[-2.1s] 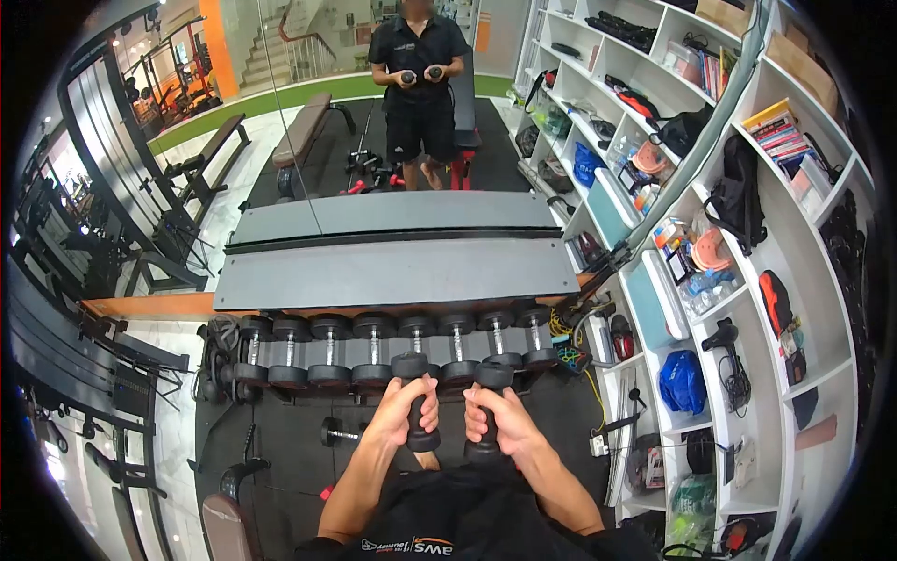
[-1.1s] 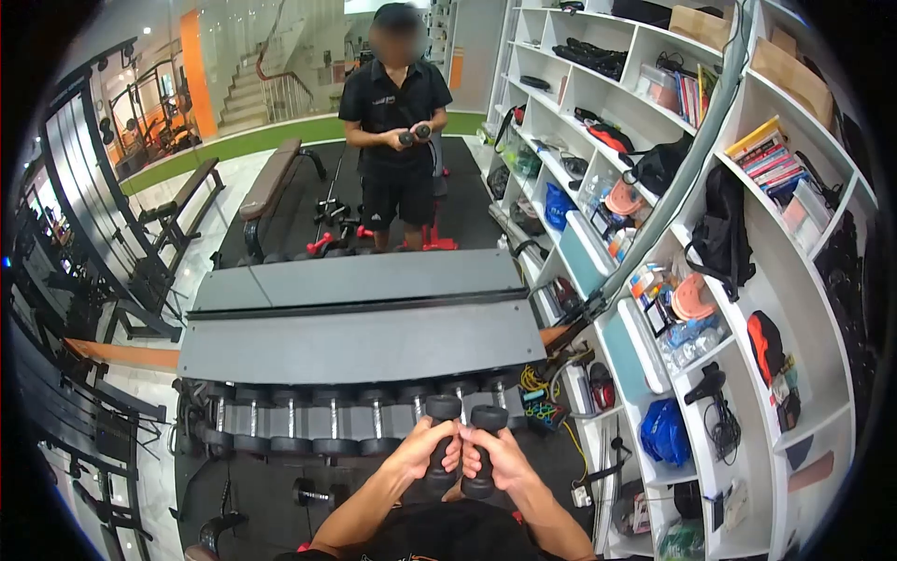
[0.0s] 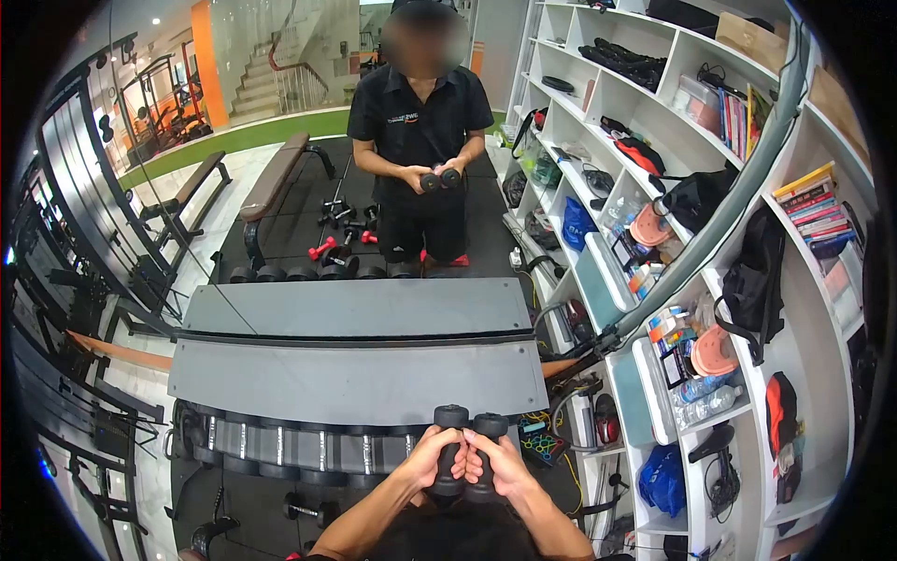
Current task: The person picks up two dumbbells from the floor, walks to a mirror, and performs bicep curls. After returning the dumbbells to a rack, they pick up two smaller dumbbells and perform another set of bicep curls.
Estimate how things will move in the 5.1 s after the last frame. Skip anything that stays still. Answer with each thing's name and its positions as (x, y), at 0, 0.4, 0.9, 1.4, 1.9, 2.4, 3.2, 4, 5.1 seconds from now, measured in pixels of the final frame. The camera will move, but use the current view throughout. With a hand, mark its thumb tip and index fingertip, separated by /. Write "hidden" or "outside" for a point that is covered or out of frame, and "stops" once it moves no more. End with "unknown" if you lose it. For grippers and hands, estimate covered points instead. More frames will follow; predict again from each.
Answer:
small black dumbbell: (448, 452) (455, 439) (494, 416) (486, 407) (486, 404) (492, 392) (499, 379) stops
small black dumbbell: (485, 457) (490, 441) (525, 414) (514, 405) (511, 401) (512, 391) (516, 380) (514, 373) (515, 369)
left hand: (462, 435)/(464, 449) (470, 422)/(468, 441) (502, 401)/(505, 411) (494, 396)/(496, 393) (492, 397)/(492, 392) (502, 386)/(493, 380) (507, 372)/(494, 372) (505, 367)/(491, 371) (505, 365)/(488, 366)
right hand: (468, 432)/(467, 454) (474, 418)/(476, 441) (511, 404)/(513, 417) (503, 396)/(500, 398) (502, 400)/(498, 395) (503, 389)/(506, 385) (509, 377)/(512, 372) (508, 372)/(511, 367) (511, 368)/(516, 360)

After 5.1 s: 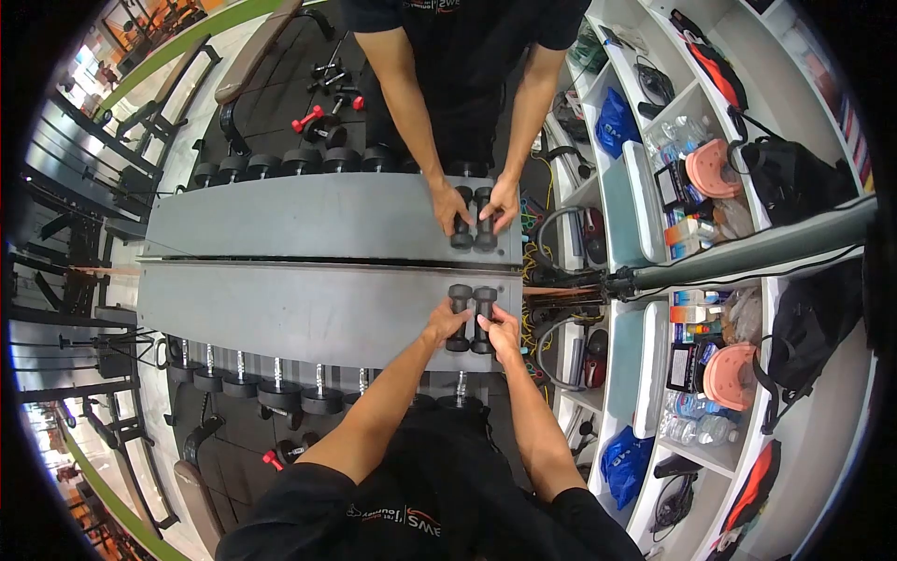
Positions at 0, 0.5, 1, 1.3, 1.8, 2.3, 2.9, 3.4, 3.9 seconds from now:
left hand: (471, 313)/(453, 304) (472, 310)/(450, 302) (470, 309)/(453, 301) (471, 309)/(451, 301) (469, 332)/(446, 313) (449, 369)/(436, 337) (383, 394)/(370, 360) (368, 411)/(353, 370) (370, 441)/(351, 399)
right hand: (477, 318)/(489, 305) (477, 315)/(489, 303) (478, 316)/(488, 303) (476, 315)/(487, 301) (467, 325)/(492, 304) (454, 361)/(478, 322) (416, 405)/(436, 364) (379, 437)/(398, 390) (368, 458)/(382, 409)

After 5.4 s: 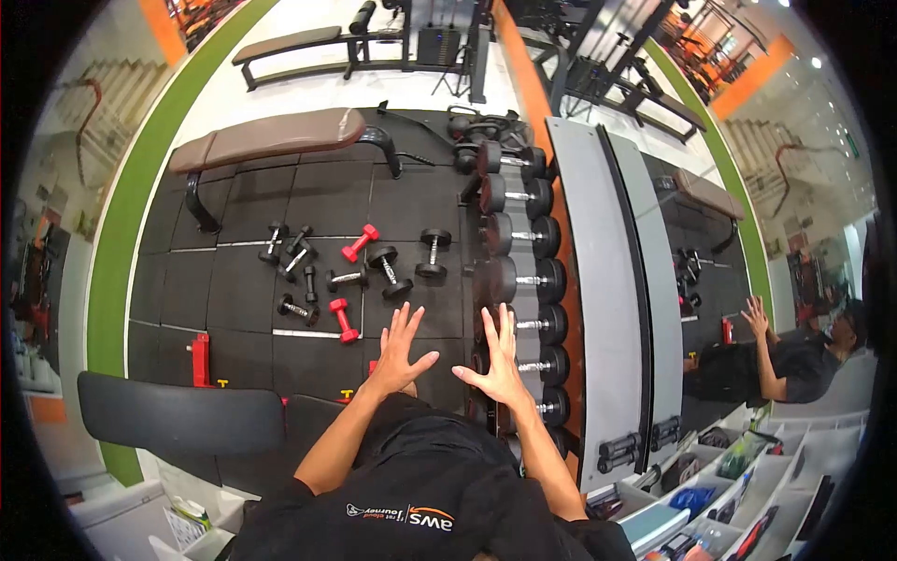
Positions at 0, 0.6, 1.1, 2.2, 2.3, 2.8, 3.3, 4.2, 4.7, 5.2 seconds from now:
left hand: (438, 359)/(421, 310) (365, 318)/(334, 281) (368, 277)/(328, 253) (291, 187)/(264, 177) (294, 179)/(266, 170) (302, 135)/(276, 134) (320, 93)/(290, 96) (266, 136)/(238, 151) (240, 178)/(211, 198) (249, 164)/(229, 188)
right hand: (453, 373)/(488, 310) (369, 327)/(375, 254) (383, 265)/(375, 203) (298, 178)/(294, 136) (298, 173)/(295, 132) (314, 130)/(309, 104) (349, 75)/(338, 59) (291, 97)/(267, 92) (239, 135)/(212, 144) (215, 148)/(214, 168)

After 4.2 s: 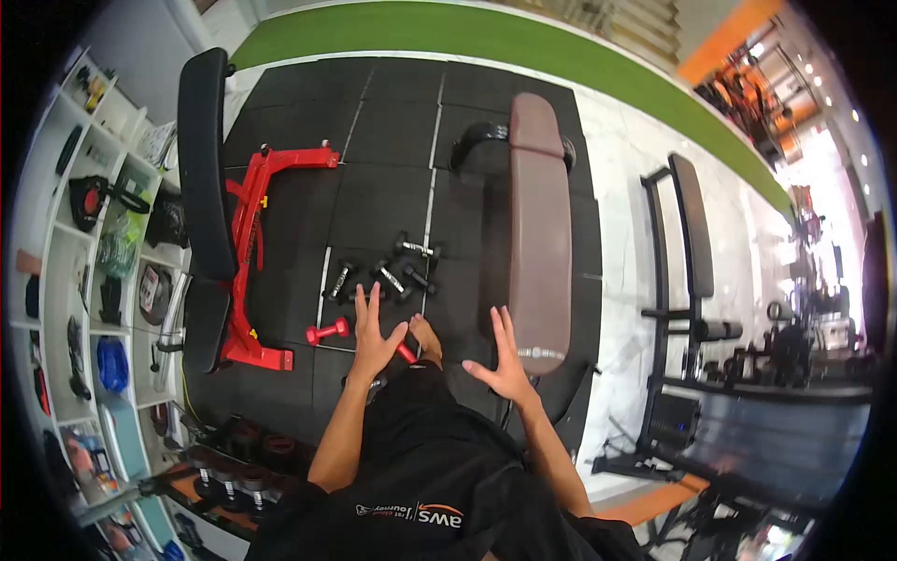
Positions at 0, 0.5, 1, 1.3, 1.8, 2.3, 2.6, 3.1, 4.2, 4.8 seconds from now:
black dumbbell with yellow label: (366, 295) (366, 295) (366, 295) (366, 295) (366, 295) (366, 295) (366, 295) (366, 295) (379, 290) (392, 255)
black dumbbell with yellow label: (419, 279) (419, 279) (419, 279) (419, 279) (419, 279) (419, 279) (419, 279) (419, 279) (417, 280) (426, 246)
left hand: (405, 325)/(376, 283) (340, 291)/(304, 255) (363, 302)/(316, 283) (379, 292)/(332, 276) (349, 269)/(339, 276) (374, 275)/(370, 282) (374, 285)/(367, 295) (360, 285)/(362, 300) (380, 286)/(379, 288) (398, 249)/(396, 253)
right hand: (465, 366)/(496, 310) (410, 275)/(413, 217) (410, 223)/(403, 216) (420, 201)/(412, 212) (414, 209)/(406, 228) (417, 231)/(414, 247) (418, 248)/(419, 259) (418, 261)/(418, 264) (413, 284)/(417, 275) (414, 245)/(420, 248)

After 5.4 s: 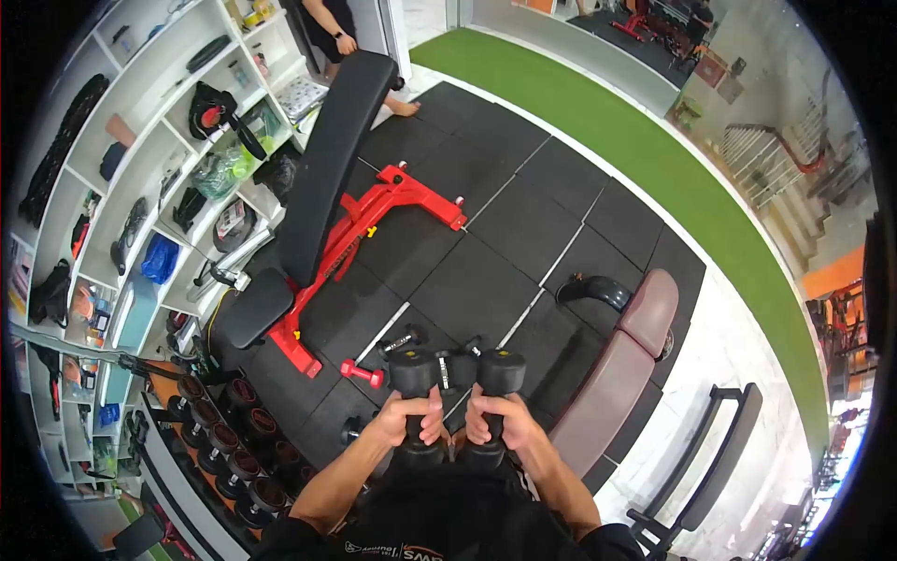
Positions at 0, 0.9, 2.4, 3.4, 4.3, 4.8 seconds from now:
black dumbbell with yellow label: (416, 407) (348, 533) outside outside (105, 439) (105, 447)
black dumbbell with yellow label: (493, 410) (391, 516) outside outside (105, 417) (102, 427)
left hand: (436, 403)/(430, 406) (365, 513)/(365, 502) outside outside (105, 426)/(110, 427) (105, 436)/(109, 437)
right hand: (480, 398)/(479, 405) (365, 509)/(386, 512) outside outside (104, 425)/(110, 429) (102, 435)/(107, 438)

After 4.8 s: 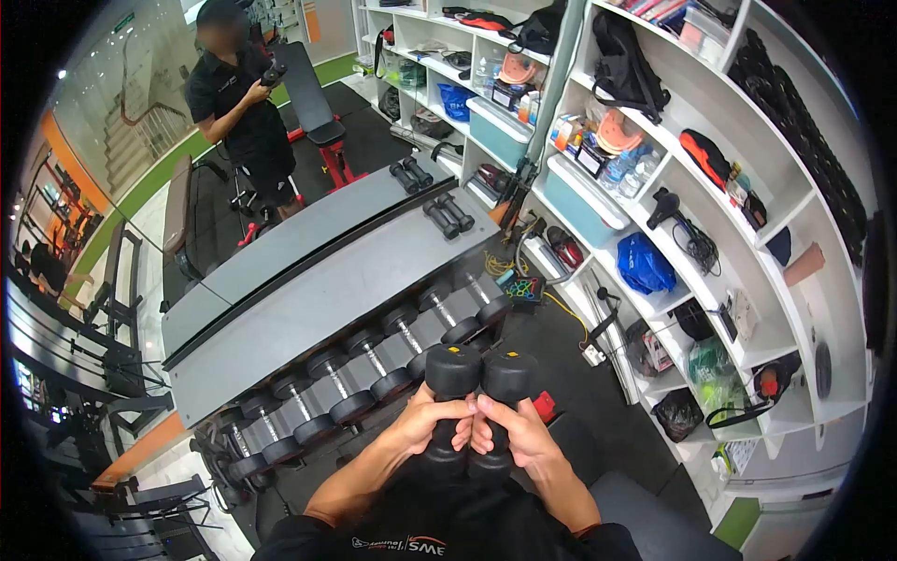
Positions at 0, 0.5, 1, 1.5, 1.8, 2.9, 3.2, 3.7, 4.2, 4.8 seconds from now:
black dumbbell with yellow label: (448, 410) (385, 306) (391, 257) (458, 214) (464, 212) (410, 192) (409, 204) (411, 219) (413, 229) (410, 235)
black dumbbell with yellow label: (499, 412) (427, 298) (430, 245) (491, 196) (496, 191) (436, 178) (433, 190) (432, 203) (431, 217) (426, 222)
left hand: (474, 403)/(472, 407) (407, 299)/(409, 301) (412, 249)/(412, 251) (473, 202)/(474, 206) (479, 200)/(478, 202) (422, 181)/(424, 184) (419, 191)/(419, 196) (419, 210)/(418, 211) (419, 221)/(418, 222) (414, 224)/(409, 228)
right hand: (479, 399)/(469, 406) (404, 285)/(402, 296) (410, 235)/(407, 247) (469, 189)/(469, 203) (475, 186)/(477, 200) (417, 173)/(421, 182) (415, 185)/(418, 195) (418, 200)/(422, 207) (418, 216)/(420, 219) (414, 222)/(416, 224)

